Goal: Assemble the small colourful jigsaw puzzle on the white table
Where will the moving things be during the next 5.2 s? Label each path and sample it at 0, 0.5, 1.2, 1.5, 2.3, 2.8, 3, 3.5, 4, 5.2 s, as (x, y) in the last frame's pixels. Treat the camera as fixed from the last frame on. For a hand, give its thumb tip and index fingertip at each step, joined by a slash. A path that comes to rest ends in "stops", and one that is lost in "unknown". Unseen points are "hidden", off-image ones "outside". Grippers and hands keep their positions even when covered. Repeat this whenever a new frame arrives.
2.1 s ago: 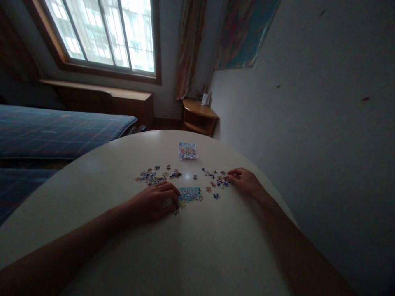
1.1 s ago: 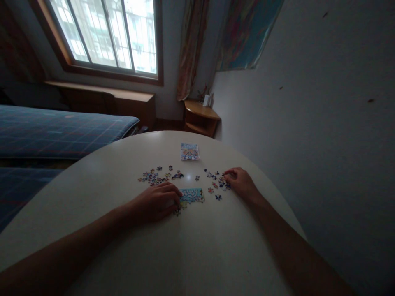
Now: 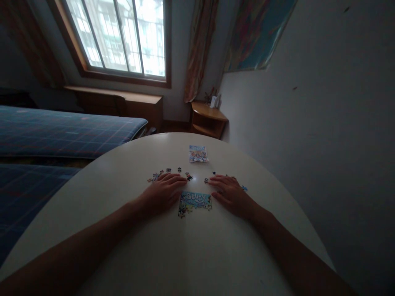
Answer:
left hand: (180, 192)/(188, 184) (178, 186)/(183, 183) (178, 186)/(182, 184) (176, 189)/(187, 180) (176, 192)/(187, 186) (179, 194)/(190, 190) (178, 192)/(189, 188) (172, 185)/(177, 179) (173, 186)/(179, 171) (169, 182)/(172, 175)
right hand: (213, 192)/(207, 183) (212, 196)/(205, 182) (213, 194)/(207, 184) (213, 193)/(207, 184) (214, 193)/(208, 184) (214, 193)/(208, 184) (214, 193)/(209, 182) (219, 191)/(213, 184) stops

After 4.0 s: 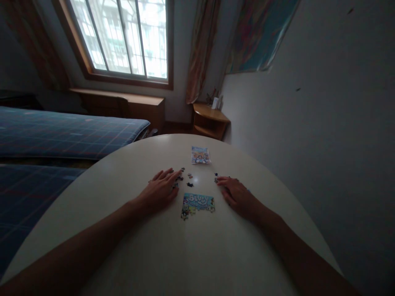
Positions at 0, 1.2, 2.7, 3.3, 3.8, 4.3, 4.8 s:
light blue jigsaw fragment: hidden hidden hidden hidden (157, 180) (193, 217) (197, 234)
left hand: (176, 188)/(181, 172) (172, 184)/(175, 176) (153, 179)/(155, 177) (156, 178)/(160, 175) (156, 180)/(157, 179) (189, 215)/(192, 215) (194, 233)/(196, 222)
right hand: (224, 192)/(218, 186) (224, 192)/(217, 187) (236, 182)/(238, 175) (235, 182)/(236, 175) (241, 177)/(236, 176) (231, 188)/(228, 188) (230, 190)/(227, 190)

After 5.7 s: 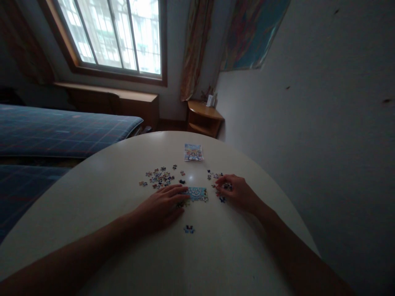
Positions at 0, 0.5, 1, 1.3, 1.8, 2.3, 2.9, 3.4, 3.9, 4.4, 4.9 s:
orange patterned jigsaw piece: (214, 186) (195, 200) stops
right hand: (217, 187)/(215, 185) (199, 200)/(196, 201) (197, 202)/(193, 202) (197, 205)/(194, 203) (197, 204)/(195, 201) (198, 205)/(198, 204) (198, 206)/(197, 205) (197, 204)/(199, 205) (239, 173)/(238, 173) (241, 179)/(240, 179) (226, 181)/(226, 179)

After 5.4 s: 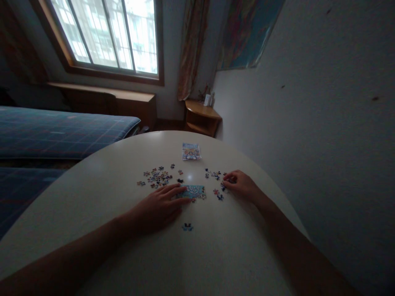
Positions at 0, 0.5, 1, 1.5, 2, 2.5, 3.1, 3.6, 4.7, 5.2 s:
orange and pink jigsaw piece: (216, 192) (216, 192) (216, 192) (216, 192) (216, 192) (214, 193) (209, 198) hidden (195, 200) (193, 203)
right hand: (224, 183)/(223, 182) (224, 184)/(225, 182) (222, 188)/(221, 187) (221, 187)/(222, 186) (218, 188)/(217, 185) (216, 187)/(216, 186) (207, 190)/(205, 189) (216, 190)/(214, 181) (199, 201)/(194, 199) (193, 206)/(193, 204)

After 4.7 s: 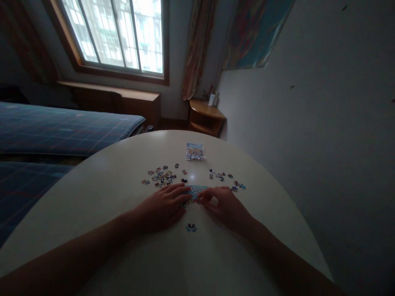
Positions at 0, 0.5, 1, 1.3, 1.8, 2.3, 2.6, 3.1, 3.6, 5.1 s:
light blue jigsaw fragment: (191, 228) (191, 228) (191, 228) (191, 228) (191, 228) (199, 223) stops
left hand: (183, 210)/(193, 199) (183, 209)/(193, 199) (183, 209)/(193, 199) (183, 210)/(193, 199) (183, 209)/(193, 199) (184, 210)/(193, 199) (183, 209)/(193, 198) (182, 208)/(193, 195) (182, 209)/(192, 198) (169, 175)/(171, 167)
right hand: (203, 202)/(198, 200) (197, 207)/(197, 205) (198, 208)/(197, 207) (199, 207)/(196, 206) (199, 216)/(199, 215) (201, 227)/(202, 223) (225, 189)/(225, 191) (235, 189)/(235, 190) (244, 179)/(242, 178) (234, 179)/(233, 180)

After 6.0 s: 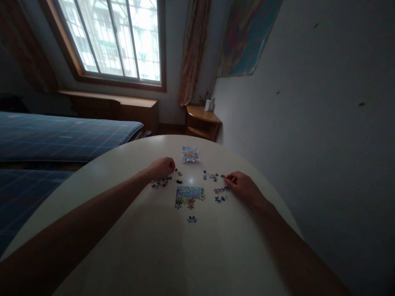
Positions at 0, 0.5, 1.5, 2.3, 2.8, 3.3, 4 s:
dark multicoloured jigsaw piece: (175, 169) (190, 189) (188, 205) (189, 200) (190, 196) (191, 201) (191, 206)
left hand: (171, 170)/(174, 169) (188, 191)/(187, 191) (179, 203)/(188, 197) (182, 202)/(188, 200) (190, 200)/(190, 198) (187, 201)/(190, 201) (188, 208)/(192, 208)
right hand: (226, 180)/(226, 181) (198, 192)/(196, 189) (192, 212)/(193, 208) (195, 206)/(188, 202) (193, 194)/(195, 195) (194, 204)/(193, 201) (195, 213)/(196, 210)

